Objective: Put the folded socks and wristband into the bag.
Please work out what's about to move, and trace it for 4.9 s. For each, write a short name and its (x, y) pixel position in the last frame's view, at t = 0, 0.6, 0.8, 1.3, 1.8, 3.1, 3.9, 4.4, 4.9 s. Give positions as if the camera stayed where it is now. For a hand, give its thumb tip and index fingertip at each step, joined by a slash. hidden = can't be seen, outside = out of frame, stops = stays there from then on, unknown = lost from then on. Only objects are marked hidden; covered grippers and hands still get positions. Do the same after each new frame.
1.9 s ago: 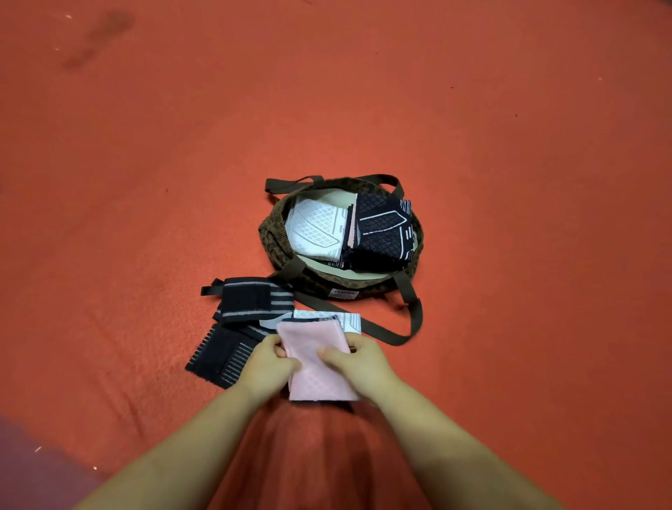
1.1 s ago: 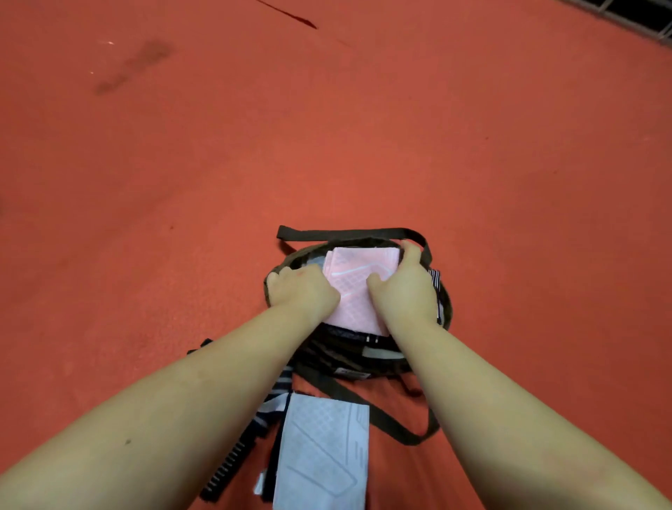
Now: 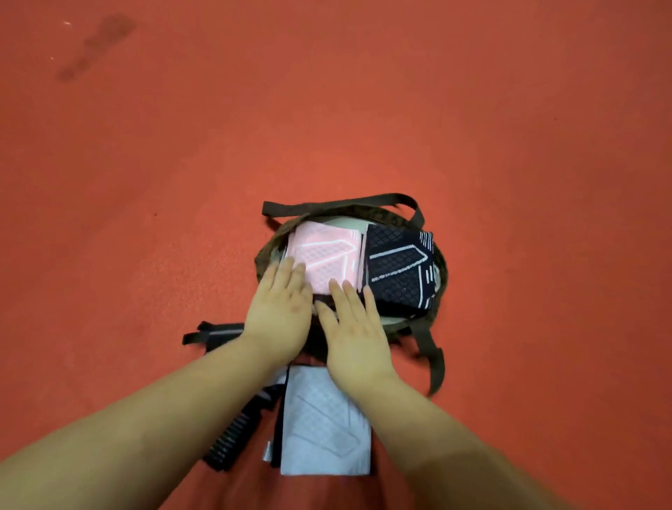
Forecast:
folded white socks: (324, 422) (312, 452) (291, 441) (329, 274) (318, 241) (327, 255) (327, 255) hidden hidden
folded navy and purple socks: hidden hidden hidden (324, 415) (324, 415) (318, 410) (319, 375) (352, 246) (324, 254)
left hand: (309, 300)/(309, 279) (293, 449)/(283, 422) (268, 431)/(289, 408) (301, 261)/(289, 268) (282, 239)/(280, 244) (299, 413)/(284, 398) (288, 367)/(303, 377) (312, 230)/(300, 238) (308, 252)/(301, 226)
right hand: (339, 335)/(328, 316) (323, 421)/(340, 408) (308, 398)/(304, 413) (365, 256)/(391, 235) (313, 257)/(329, 221) (332, 409)/(353, 380) (322, 368)/(316, 355) (365, 223)/(400, 212) (321, 246)/(340, 225)

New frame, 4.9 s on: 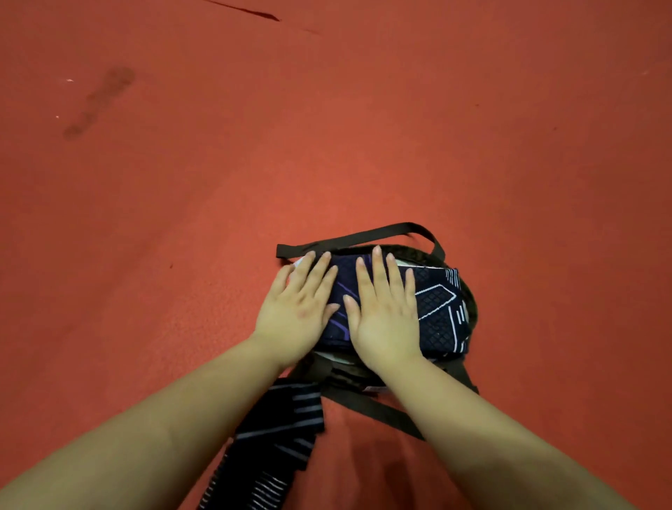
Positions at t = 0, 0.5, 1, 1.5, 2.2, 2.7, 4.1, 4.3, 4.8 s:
black wrist wrap with grey stripes: (284, 410) (284, 410) (284, 410) (275, 407) (274, 423) (266, 427) (442, 310) (437, 308) (440, 317)
left hand: (335, 303)/(323, 274) (349, 317)/(338, 265) (321, 327)/(294, 278) (243, 429)/(224, 421) (254, 412)/(247, 408) (238, 430)/(244, 427) (426, 293)/(391, 290) (414, 305)/(378, 278) (419, 335)/(421, 301)
right hand: (347, 297)/(363, 269) (349, 299)/(374, 262) (346, 343)/(345, 295) (293, 426)/(336, 398) (303, 437)/(315, 434) (285, 442)/(293, 426) (465, 311)/(461, 309) (462, 308)/(479, 293) (442, 327)/(449, 292)

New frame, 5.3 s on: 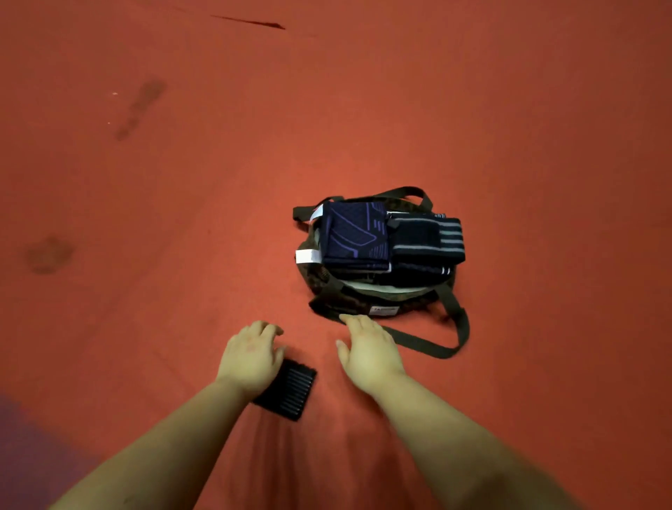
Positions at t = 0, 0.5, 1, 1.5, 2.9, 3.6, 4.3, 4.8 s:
black wrist wrap with grey stripes: (425, 238) (425, 238) (425, 238) (425, 238) (425, 238) (438, 234) (431, 239) (421, 244)
black wristband with thin white lines: (286, 388) (286, 384) (316, 309) (360, 230) (351, 234) (347, 238) stops
leopard print tote bag: (376, 259) (376, 259) (376, 259) (376, 259) (377, 255) (381, 245) (399, 233) (404, 239)
left hand: (286, 342)/(280, 332) (270, 385)/(256, 382) (300, 312)/(293, 310) (344, 215)/(330, 234) (318, 195)/(323, 196) (457, 233)/(456, 226) (432, 242)/(438, 232) (341, 209)/(335, 187)
right hand: (337, 337)/(342, 309) (286, 392)/(303, 384) (324, 311)/(323, 308) (373, 218)/(388, 202) (331, 222)/(333, 200) (476, 225)/(474, 225) (478, 234)/(475, 239) (498, 230)/(497, 231)

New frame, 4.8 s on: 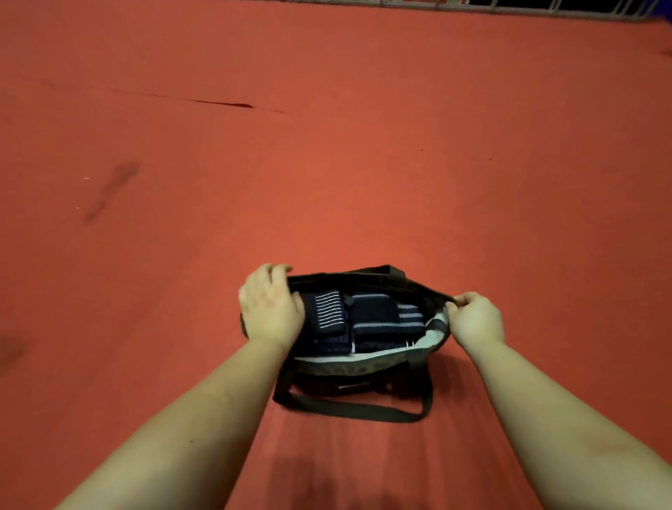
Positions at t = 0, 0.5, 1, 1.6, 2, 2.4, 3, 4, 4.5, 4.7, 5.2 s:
leopard print tote bag: (352, 331) (337, 328) (321, 342) (333, 338) (330, 340) (308, 424) (332, 369) (328, 355) (315, 359) (304, 369) (419, 493)
left hand: (294, 296)/(287, 274) (233, 293)/(232, 303) (211, 290)/(206, 296) (263, 289)/(252, 274) (290, 284)/(290, 272) (267, 283)/(272, 264) (241, 402)/(233, 415) (286, 373)/(308, 391) (264, 323)/(277, 344) (261, 303)/(270, 327) (354, 245)/(364, 282)
right hand: (452, 302)/(452, 302) (452, 286)/(452, 288) (450, 287)/(452, 284) (379, 287)/(402, 296) (372, 276)/(379, 270) (393, 293)/(396, 279) (403, 441)/(421, 441) (392, 348)/(383, 369) (403, 312)/(393, 338) (411, 301)/(400, 325) (589, 319)/(571, 335)

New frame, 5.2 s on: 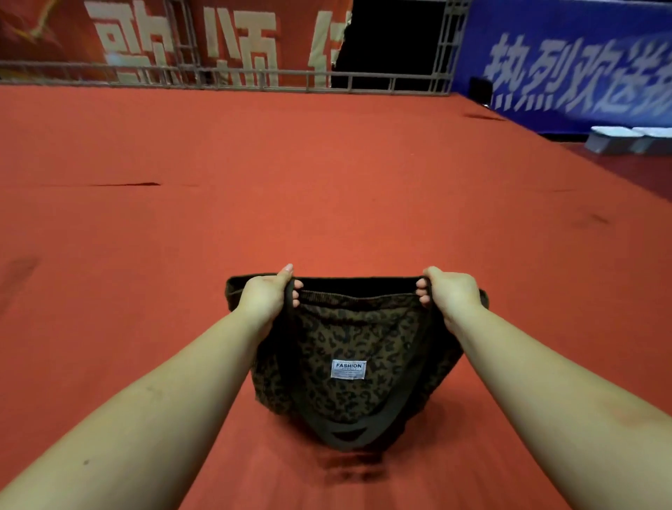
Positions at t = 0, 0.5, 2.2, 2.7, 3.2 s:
leopard print tote bag: (352, 355) (615, 398) outside outside outside
left hand: (290, 264)/(302, 286) (541, 302)/(565, 325) outside outside outside
right hand: (426, 274)/(418, 283) outside outside outside outside

